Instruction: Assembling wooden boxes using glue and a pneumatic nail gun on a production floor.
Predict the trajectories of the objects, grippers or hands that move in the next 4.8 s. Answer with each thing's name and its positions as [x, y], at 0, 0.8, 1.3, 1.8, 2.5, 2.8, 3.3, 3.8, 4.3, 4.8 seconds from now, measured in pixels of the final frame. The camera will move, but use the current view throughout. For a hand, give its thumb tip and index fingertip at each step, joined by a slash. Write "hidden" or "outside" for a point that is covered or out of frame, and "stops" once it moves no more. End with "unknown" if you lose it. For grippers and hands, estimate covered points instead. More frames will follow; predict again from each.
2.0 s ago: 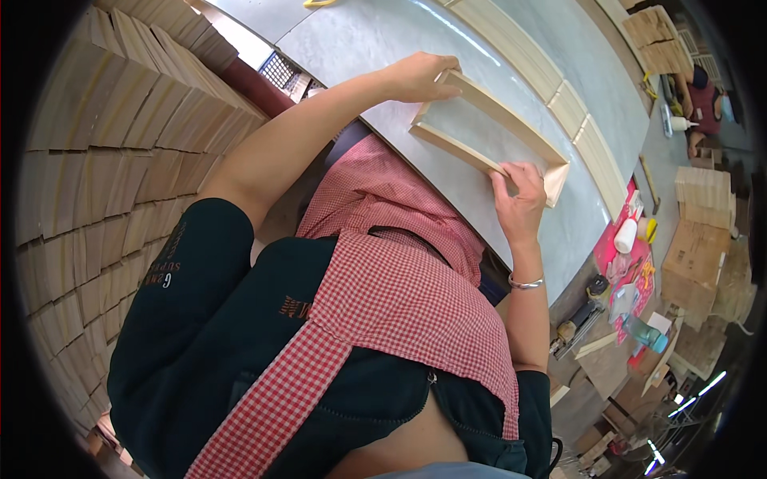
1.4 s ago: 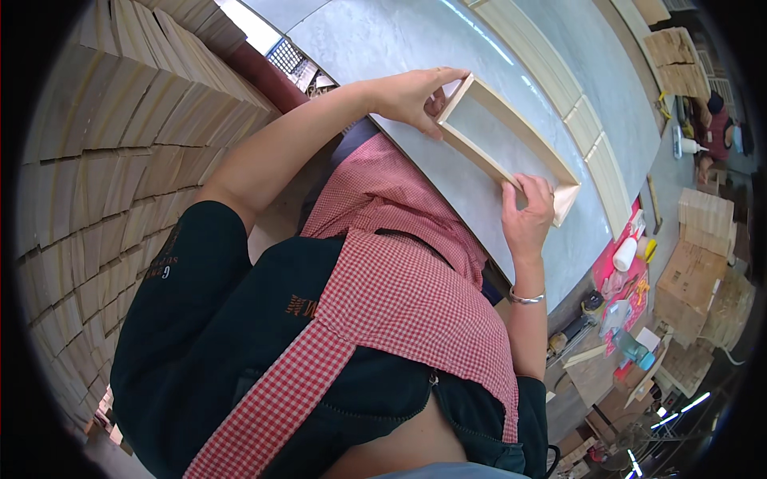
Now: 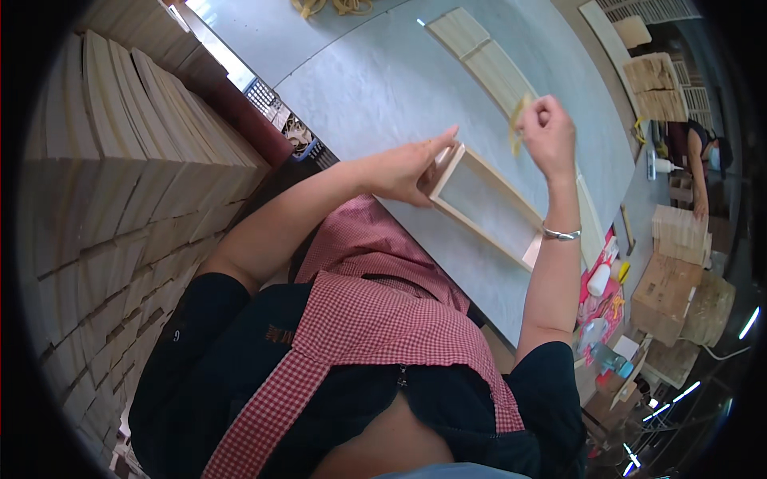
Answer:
folding wooden box frame: [494, 206] [498, 204] [488, 204] [482, 194] [482, 204] [479, 194] stops
yellow rubber band: [519, 122] [476, 183] [439, 163] stops
white glue bottle with red nozzle: [599, 279] [599, 279] [599, 279] [599, 279] [599, 279] [599, 279] [597, 276] [554, 263] [493, 230] [508, 203]
left hand: [421, 203]/[452, 136] [422, 195]/[453, 139] [411, 190]/[443, 134] [425, 177]/[435, 140] [410, 165]/[413, 156] [389, 148]/[399, 135] [372, 159]/[381, 145] [381, 163]/[393, 152] [340, 165]/[349, 151] [341, 159]/[346, 147]
right hand: [529, 111]/[529, 116] [422, 214]/[436, 214] [544, 269]/[560, 249] [528, 261]/[533, 244] [521, 261]/[533, 239] [527, 260]/[546, 247] [594, 272]/[596, 285] [558, 276]/[569, 261] [485, 239]/[521, 220] [502, 207]/[531, 197]

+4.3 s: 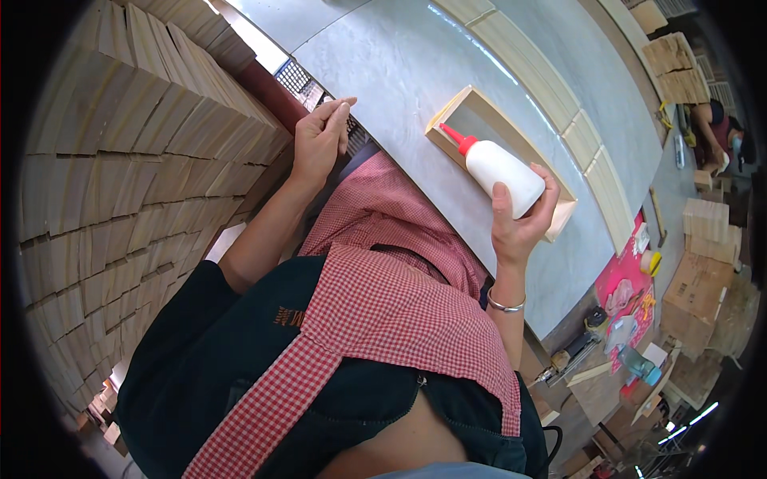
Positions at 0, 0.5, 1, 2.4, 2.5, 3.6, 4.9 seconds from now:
white glue bottle with red nozzle: [502, 175] [517, 148] [540, 153] [574, 287] [572, 284] [554, 261] [628, 271]
left hand: [348, 116]/[358, 104] [351, 112]/[356, 102] [348, 107]/[356, 103] [365, 91]/[364, 112] [359, 90]/[359, 111] [346, 102]/[357, 109] [332, 43]/[331, 62]
right hand: [494, 185]/[533, 167] [511, 152]/[544, 145] [537, 153]/[568, 155] [578, 290]/[593, 292] [575, 286]/[590, 287] [556, 262]/[577, 263] [617, 324]/[617, 332]

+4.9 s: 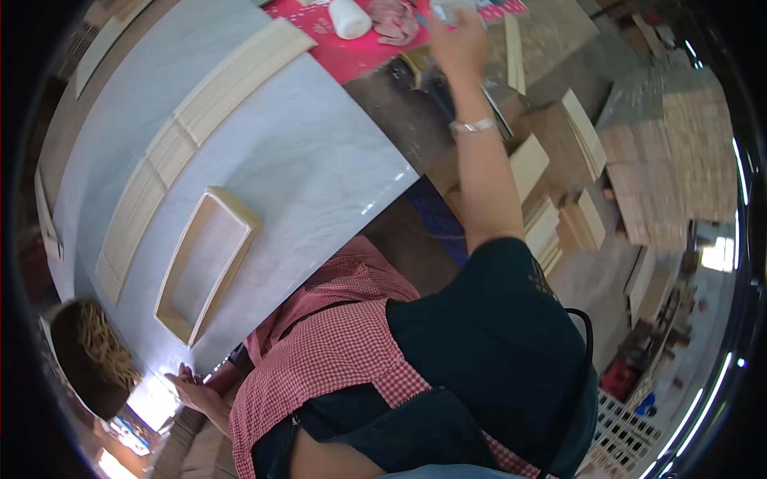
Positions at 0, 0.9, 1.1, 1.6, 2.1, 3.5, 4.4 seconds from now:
folding wooden box frame: [206, 263] [206, 263] [206, 263] [206, 263] [225, 285] [231, 275] [212, 278]
thin rectangular wooden panel: [527, 168] [577, 95] [261, 108] [186, 293] [193, 281] [210, 251] [201, 270]
left hand: [168, 372]/[181, 366] [176, 372]/[181, 371] [184, 374]/[169, 366] [200, 346]/[189, 343] [198, 334]/[191, 334] [202, 316]/[179, 310] [245, 246]/[215, 240]
right hand: [434, 25]/[452, 20] [523, 110]/[564, 112] [346, 154]/[345, 71] [232, 256]/[166, 251] [236, 248]/[179, 245] [250, 190]/[244, 187] [259, 172]/[257, 156]

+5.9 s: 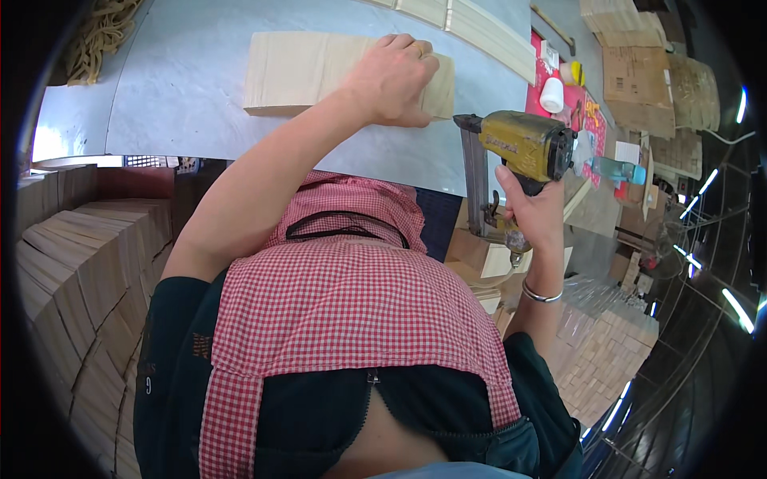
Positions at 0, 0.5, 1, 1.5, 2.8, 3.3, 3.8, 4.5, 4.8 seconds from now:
folding wooden box frame: [342, 102] [343, 100] [344, 102] [345, 96] [391, 101] [373, 99] [374, 84] [312, 85] [301, 81]
yellow rubber band: hidden hidden hidden hidden hidden [303, 88] [325, 81] [312, 82] [308, 80]
thin rectangular wooden panel: [345, 74] [347, 72] [349, 72] [348, 69] [374, 66] [346, 66] [359, 52] [301, 51] [296, 55]
yellow pneumatic nail gun: [518, 146] [524, 128] [519, 114] [518, 74] [499, 113] [479, 110] [455, 105] [415, 66] [418, 41]
left hand: [422, 104]/[418, 75] [425, 105]/[426, 70] [426, 107]/[424, 72] [428, 105]/[429, 69] [331, 96]/[331, 59] [310, 112]/[302, 68] [339, 104]/[324, 58] [324, 107]/[298, 63] [322, 101]/[281, 72]
right hand: [501, 173]/[505, 174] [504, 152]/[507, 161] [503, 136]/[507, 145] [505, 95]/[512, 109] [483, 143]/[490, 143] [455, 148]/[466, 128] [425, 152]/[436, 129] [384, 111]/[401, 96] [392, 79]/[410, 65]

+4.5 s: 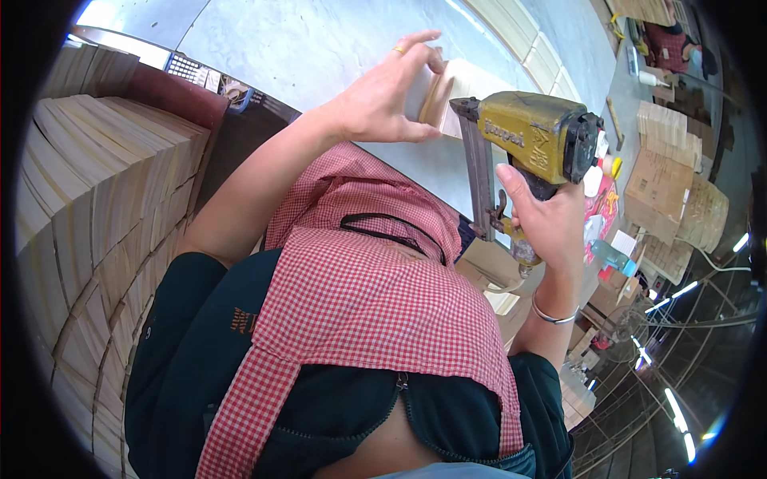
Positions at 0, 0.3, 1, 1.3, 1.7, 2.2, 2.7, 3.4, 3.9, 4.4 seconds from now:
folding wooden box frame: [436, 102] [432, 94] [432, 94] [426, 86] [425, 82] [496, 135] [362, 38] hidden hidden hidden
folding wooden box frame: [523, 57] [523, 57] [523, 57] [523, 57] [523, 57] [523, 57] [523, 57] [523, 57] [523, 57] [509, 39]
yellow rubber band: [431, 96] [429, 92] [429, 92] [422, 86] [419, 82] hidden hidden hidden hidden hidden
thin rectangular wooden panel: [482, 89] [489, 98] [489, 98] [521, 114] [518, 114] [528, 111] [383, 74] hidden hidden hidden
yellow pneumatic nail gun: [531, 137] [542, 115] [577, 104] [588, 128] [585, 126] [613, 188] [559, 215] hidden hidden [559, 227]
left hand: [429, 123]/[430, 72] [435, 119]/[411, 72] [441, 127]/[424, 81] [480, 143]/[495, 103] [475, 141]/[490, 107] [475, 126]/[480, 80] [350, 134]/[347, 84] unknown
right hand: [504, 169]/[514, 158] [523, 148]/[532, 138] [556, 135]/[561, 134] [573, 153]/[575, 153] [565, 150]/[568, 151] [590, 198]/[590, 200] [548, 227]/[566, 225] [552, 146]/[568, 146] [534, 116]/[549, 110] [536, 112]/[549, 97]

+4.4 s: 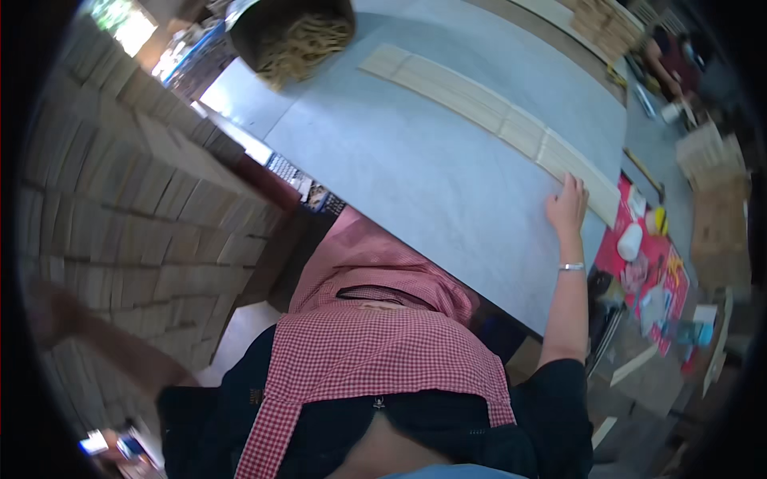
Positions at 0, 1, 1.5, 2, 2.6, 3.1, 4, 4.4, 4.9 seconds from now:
folding wooden box frame: [499, 127] [538, 148] [446, 181] [443, 184] [435, 181] [424, 174] [410, 166] [422, 173] [444, 179]
yellow rubber band: hidden hidden hidden hidden hidden hidden [354, 40] [401, 117] [392, 159]
left hand: [64, 208]/[41, 207] [374, 111]/[382, 109] [396, 142]/[402, 139] [410, 146]/[401, 144] [387, 198]/[393, 141] [391, 196]/[395, 146] [390, 205]/[396, 151] [383, 202]/[391, 139] [384, 198]/[392, 140]
right hand: [557, 193]/[565, 174] [578, 218]/[584, 210] [469, 219]/[472, 211] [457, 215]/[466, 211] [447, 215]/[450, 200] [393, 209]/[378, 190] [368, 38]/[374, 41] [408, 123]/[409, 124] [390, 179]/[400, 181]

